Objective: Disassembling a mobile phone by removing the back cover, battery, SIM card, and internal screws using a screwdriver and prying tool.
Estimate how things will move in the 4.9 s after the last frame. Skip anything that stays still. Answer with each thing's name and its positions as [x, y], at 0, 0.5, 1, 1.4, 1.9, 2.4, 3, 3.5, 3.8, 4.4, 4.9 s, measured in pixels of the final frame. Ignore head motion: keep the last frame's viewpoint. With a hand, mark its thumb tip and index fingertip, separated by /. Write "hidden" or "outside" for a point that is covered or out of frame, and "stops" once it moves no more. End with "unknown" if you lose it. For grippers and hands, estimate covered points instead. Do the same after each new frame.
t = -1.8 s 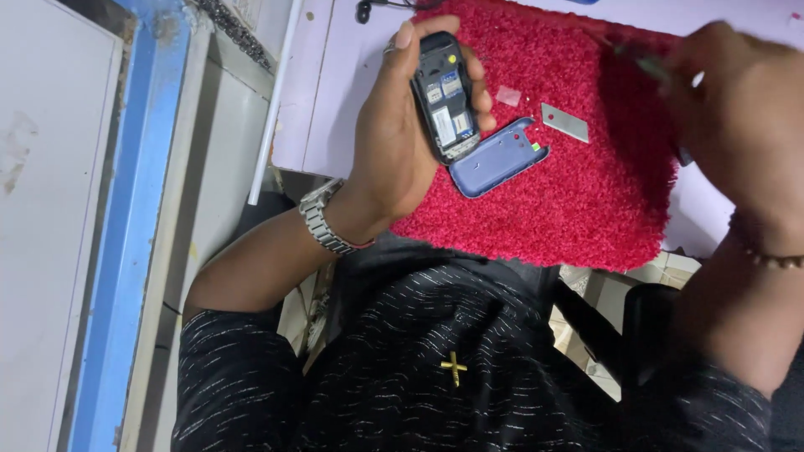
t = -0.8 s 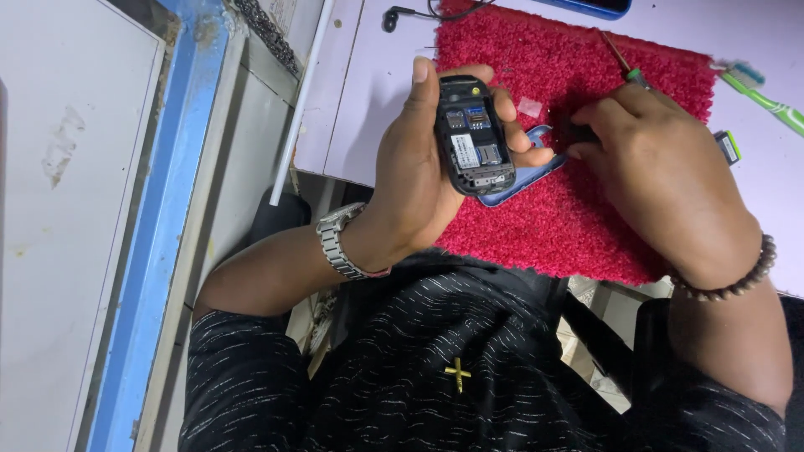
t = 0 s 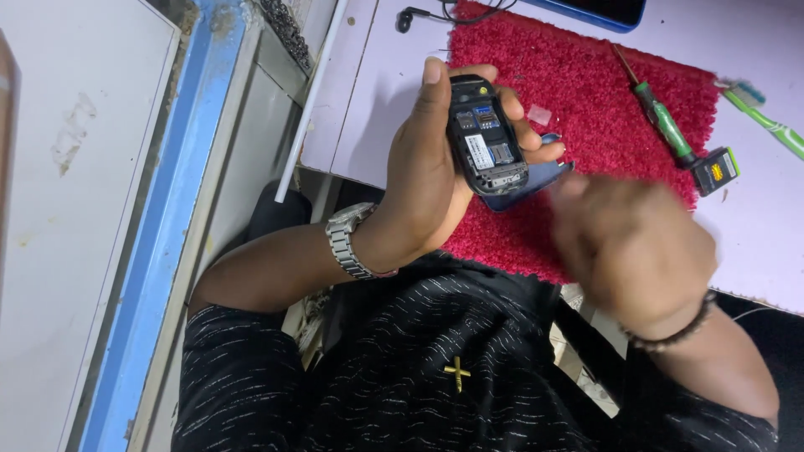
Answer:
black mobile phone body: [485, 134] [486, 138] [488, 139] [487, 139] [482, 140] [473, 132] [477, 134] [481, 135] [492, 133] [521, 125] [511, 126]
silver utility blade: [546, 182] [514, 217] [509, 219] [505, 216] [499, 216] [492, 203] [488, 202] [503, 204] [524, 193] [555, 192] [542, 199]
left hand: [431, 71]/[493, 73] [435, 73]/[495, 72] [438, 72]/[496, 71] [440, 75]/[499, 68] [435, 83]/[485, 75] [424, 74]/[473, 70] [433, 72]/[477, 72] [428, 93]/[461, 71] [458, 109]/[468, 63] [543, 185]/[499, 43] [535, 189]/[496, 50]
right hand: [568, 196]/[578, 219] [528, 221]/[535, 206] [529, 219]/[527, 207] [526, 208]/[523, 208] [512, 216]/[516, 206] [512, 191]/[505, 195] [506, 203]/[505, 199] [508, 198]/[528, 230] [519, 196]/[545, 219] [557, 195]/[576, 204] [542, 200]/[562, 217]

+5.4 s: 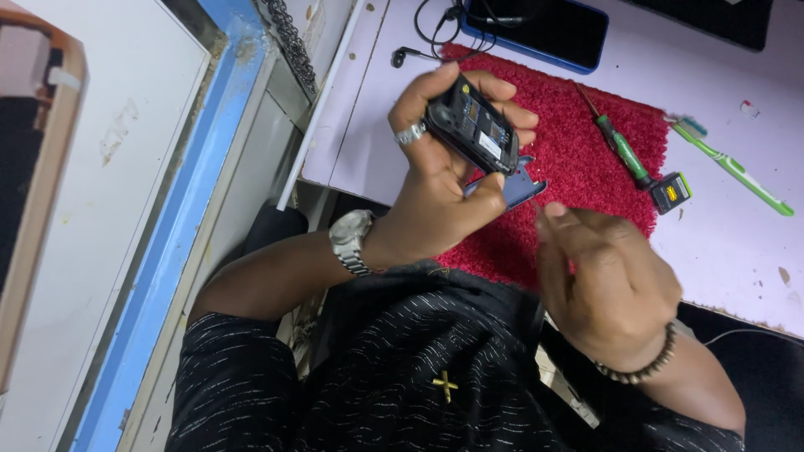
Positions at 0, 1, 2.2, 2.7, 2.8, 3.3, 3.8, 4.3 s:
black mobile phone body: [474, 126] [489, 181] [504, 170] [519, 180] [516, 180] [518, 177] [515, 178] [515, 186]
silver utility blade: [541, 218] [515, 219] [525, 219] [523, 219] [525, 218] [524, 216] [528, 216] [536, 216]
left hand: [495, 180]/[456, 76] [550, 196]/[473, 189] [559, 200]/[492, 157] [559, 198]/[513, 171] [550, 198]/[511, 170] [556, 205]/[520, 169] [536, 187]/[520, 174] [544, 198]/[519, 193]
right hand: [539, 213]/[554, 219] [538, 236]/[536, 212] [538, 215]/[544, 214] [547, 214]/[543, 214] [536, 226]/[543, 231] [551, 207]/[543, 212] [526, 222]/[551, 244] [532, 221]/[550, 236]

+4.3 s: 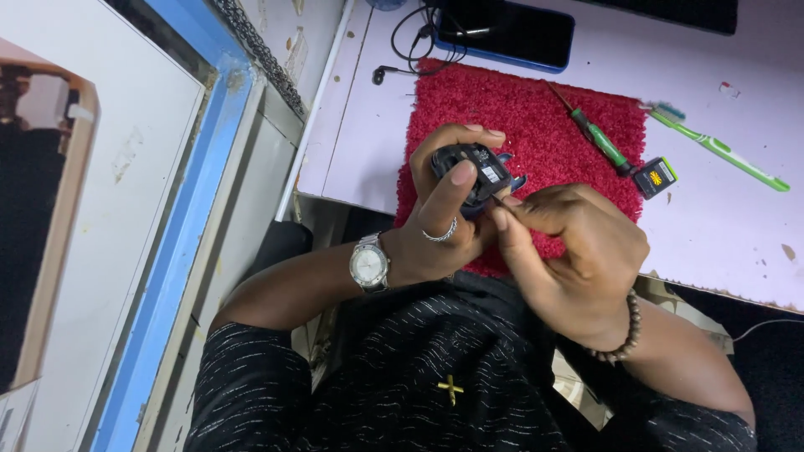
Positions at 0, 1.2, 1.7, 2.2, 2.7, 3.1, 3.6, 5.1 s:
black mobile phone body: [474, 175] [484, 140] [490, 154] [492, 154] [482, 155] [463, 130] [424, 132] [429, 145]
silver utility blade: [501, 202] hidden hidden hidden hidden [558, 166] hidden [463, 218]
left hand: [511, 187]/[465, 176] [493, 188]/[494, 83] [491, 199]/[507, 98] [495, 202]/[506, 105] [500, 192]/[498, 112] [460, 176]/[466, 61] [388, 89]/[443, 71] [389, 108]/[435, 102]
right hand: [496, 207]/[514, 219] [545, 144]/[557, 156] [492, 174]/[500, 170] [496, 177]/[504, 173] [486, 182]/[498, 182] [563, 137]/[580, 141] [532, 178]/[554, 149] [467, 213]/[482, 188]

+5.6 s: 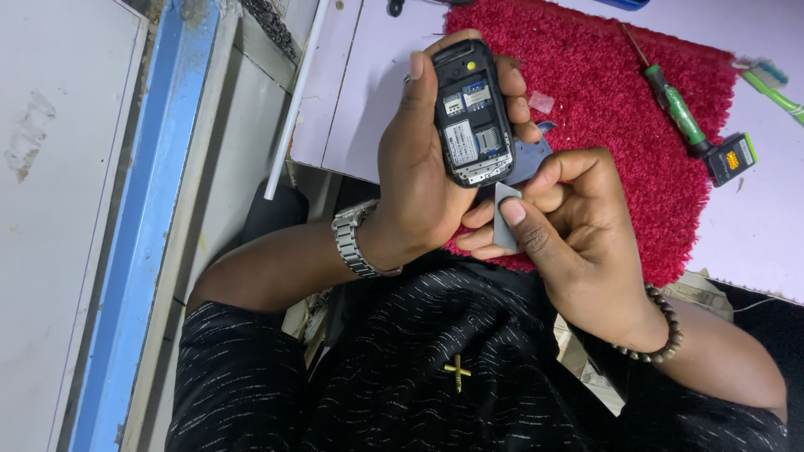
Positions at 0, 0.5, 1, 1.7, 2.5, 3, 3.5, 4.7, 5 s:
black mobile phone body: [472, 114] [472, 114] [469, 117] [469, 121] [473, 131] [488, 125] [502, 134] stops
silver utility blade: [505, 216] [505, 213] [506, 195] [510, 208] [507, 199] hidden hidden hidden hidden
left hand: [417, 60]/[481, 44] [414, 68]/[475, 40] [412, 70]/[475, 44] [416, 65]/[489, 46] [418, 71]/[499, 57] [427, 60]/[519, 50] [439, 74]/[530, 59] [440, 71]/[534, 50] [442, 69]/[537, 47]
right hand: [511, 211]/[533, 189] [513, 209]/[546, 195] [506, 211]/[537, 211] [518, 214]/[550, 207] [523, 202]/[537, 204] [508, 194]/[543, 154] [501, 211]/[514, 191] [501, 202]/[513, 181] [499, 207]/[519, 184]

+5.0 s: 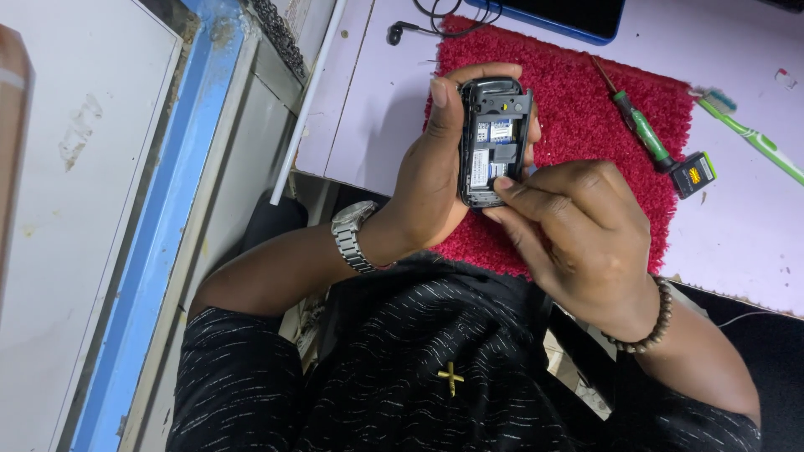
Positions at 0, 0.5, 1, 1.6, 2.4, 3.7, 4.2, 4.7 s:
black mobile phone body: [492, 143] [484, 141] [478, 178] [478, 200] [476, 185] [479, 145] [471, 142] [477, 152]
silver utility blade: hidden hidden hidden [566, 176] [566, 176] hidden hidden [521, 225]
left hand: [439, 88]/[520, 73] [448, 100]/[512, 73] [454, 215]/[491, 133] [434, 257]/[468, 161] [445, 230]/[476, 136] [453, 159]/[510, 92] [441, 110]/[508, 83] [461, 178]/[520, 115]
right hand: [489, 211]/[506, 190] [485, 213]/[506, 206] [470, 237]/[548, 169] [479, 230]/[541, 173] [471, 224]/[550, 182] [551, 215]/[577, 216] [574, 197]/[591, 198] [584, 212]/[546, 200]

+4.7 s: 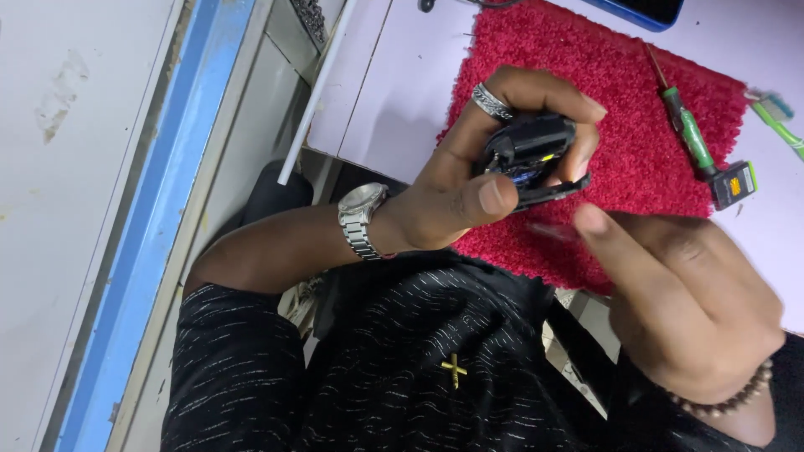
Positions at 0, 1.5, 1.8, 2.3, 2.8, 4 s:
black mobile phone body: [530, 158] [511, 163] [509, 162] [516, 156] [461, 173] [509, 86]
silver utility blade: [553, 232] [594, 167] [589, 172] [603, 178] [523, 172] hidden
left hand: [511, 188]/[586, 118] [495, 136]/[568, 110] [464, 120]/[572, 104] [518, 218]/[542, 127] [466, 260]/[502, 136] [468, 56]/outside
right hand: [628, 226]/[587, 210] [611, 173]/[631, 169] [601, 181]/[625, 173] [632, 178]/[653, 167] [517, 195]/[521, 191] [541, 103]/[555, 113]

